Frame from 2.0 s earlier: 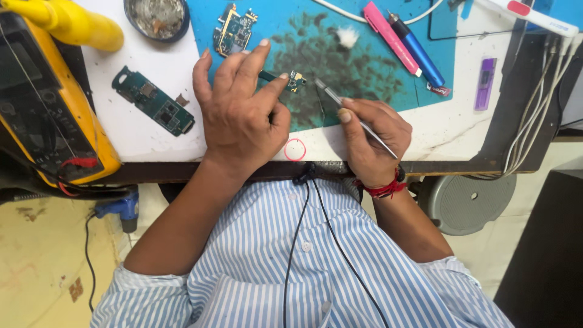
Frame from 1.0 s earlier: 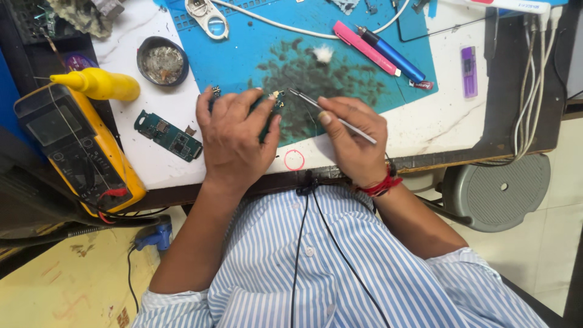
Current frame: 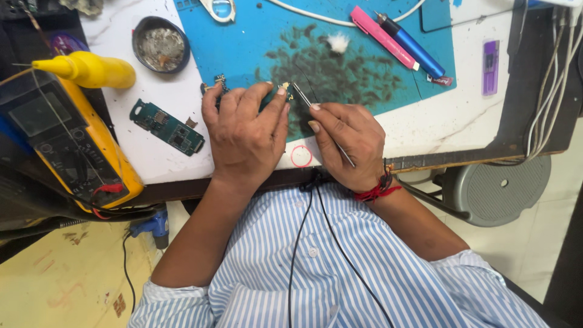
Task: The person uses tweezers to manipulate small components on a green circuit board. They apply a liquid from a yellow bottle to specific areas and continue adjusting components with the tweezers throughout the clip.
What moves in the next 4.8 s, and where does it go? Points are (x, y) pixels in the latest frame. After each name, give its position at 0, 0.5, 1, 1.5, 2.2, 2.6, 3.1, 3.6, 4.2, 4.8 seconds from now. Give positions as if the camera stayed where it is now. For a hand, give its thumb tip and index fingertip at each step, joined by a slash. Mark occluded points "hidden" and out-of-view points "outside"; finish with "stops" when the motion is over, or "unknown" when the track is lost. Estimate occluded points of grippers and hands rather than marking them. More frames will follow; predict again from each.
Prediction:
right hand: (315, 122)/(314, 108) (309, 131)/(305, 113) (309, 138)/(307, 119) (311, 133)/(308, 117) (312, 135)/(308, 118) (313, 134)/(309, 115) (312, 133)/(309, 117) stops

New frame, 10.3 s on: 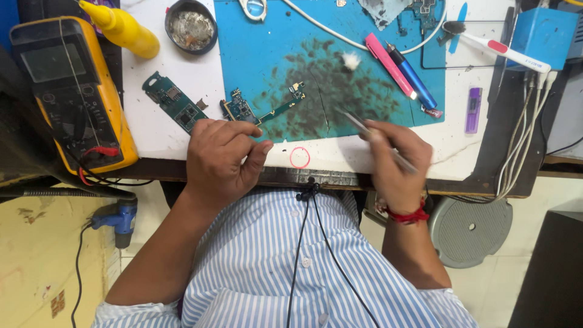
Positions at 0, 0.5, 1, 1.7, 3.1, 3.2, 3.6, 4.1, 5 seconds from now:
metal tweezers: (375, 139) (350, 153) (343, 158) (341, 114) (341, 114) (342, 117) (335, 117) (324, 122) (324, 124)
L-shaped green circuit board with a long narrow arm: (262, 115) (262, 115) (262, 115) (270, 98) stops
left hand: (272, 144)/(253, 152) (291, 142)/(282, 135) (292, 143)/(285, 135) (311, 128)/(297, 91) (311, 122)/(298, 93) stops
right hand: (374, 134)/(371, 123) (332, 155)/(335, 137) (322, 155)/(325, 140) (323, 102)/(327, 96) (322, 104)/(326, 96) (323, 104)/(327, 96) (320, 107)/(323, 98) (312, 115)/(314, 102) (315, 117)/(314, 107)

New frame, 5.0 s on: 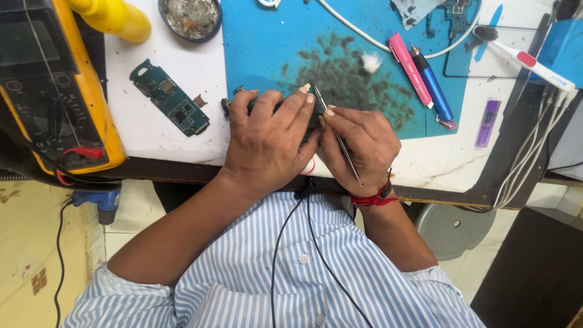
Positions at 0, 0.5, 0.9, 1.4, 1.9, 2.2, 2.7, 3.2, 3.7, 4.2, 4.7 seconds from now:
metal tweezers: (338, 136) (355, 132) (356, 127) (357, 125) (361, 126) (359, 124) (361, 122) (354, 128) (342, 131) stops
right hand: (327, 127)/(328, 117) (334, 115)/(340, 108) (337, 112)/(341, 106) (340, 110)/(343, 106) (343, 110)/(346, 106) (339, 109)/(344, 104) (341, 109)/(347, 102) (334, 114)/(339, 107) (327, 117)/(332, 110) stops

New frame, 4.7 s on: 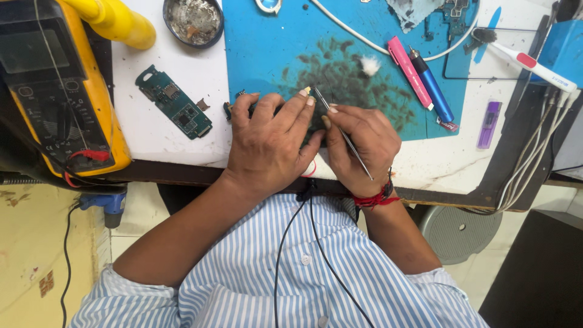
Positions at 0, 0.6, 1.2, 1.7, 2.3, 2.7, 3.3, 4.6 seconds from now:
metal tweezers: (343, 134) (348, 137) (343, 135) (342, 136) (391, 133) (395, 149) (399, 147) (347, 150)
L-shaped green circuit board with a long narrow arm: (281, 105) (281, 106) (279, 104) (280, 103) (280, 120) (287, 114) (312, 98) (295, 93)
left hand: (319, 134)/(308, 102) (319, 134)/(308, 100) (318, 133)/(308, 101) (318, 134)/(309, 101) (300, 133)/(281, 71) (284, 132)/(262, 80) (301, 134)/(292, 78) (279, 133)/(272, 106)
right hand: (328, 119)/(332, 113) (331, 119)/(337, 114) (328, 122)/(333, 115) (329, 125)/(331, 116) (379, 120)/(391, 110) (382, 136)/(396, 129) (387, 133)/(401, 123) (324, 149)/(328, 133)

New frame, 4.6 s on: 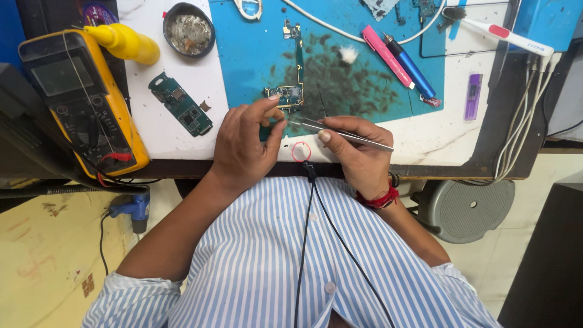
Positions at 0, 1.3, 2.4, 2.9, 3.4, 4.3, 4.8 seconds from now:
metal tweezers: (346, 135) (333, 122) (347, 123) (322, 125) (314, 127) (317, 131) (314, 136)
left hand: (283, 124)/(273, 97) (290, 123)/(284, 104) (286, 120)/(280, 100) stops
right hand: (325, 136)/(327, 121) (314, 114)/(320, 108) (331, 119)/(335, 108) (312, 125)/(314, 113) (308, 129)/(304, 116) (310, 128)/(306, 114) (311, 138)/(306, 124)

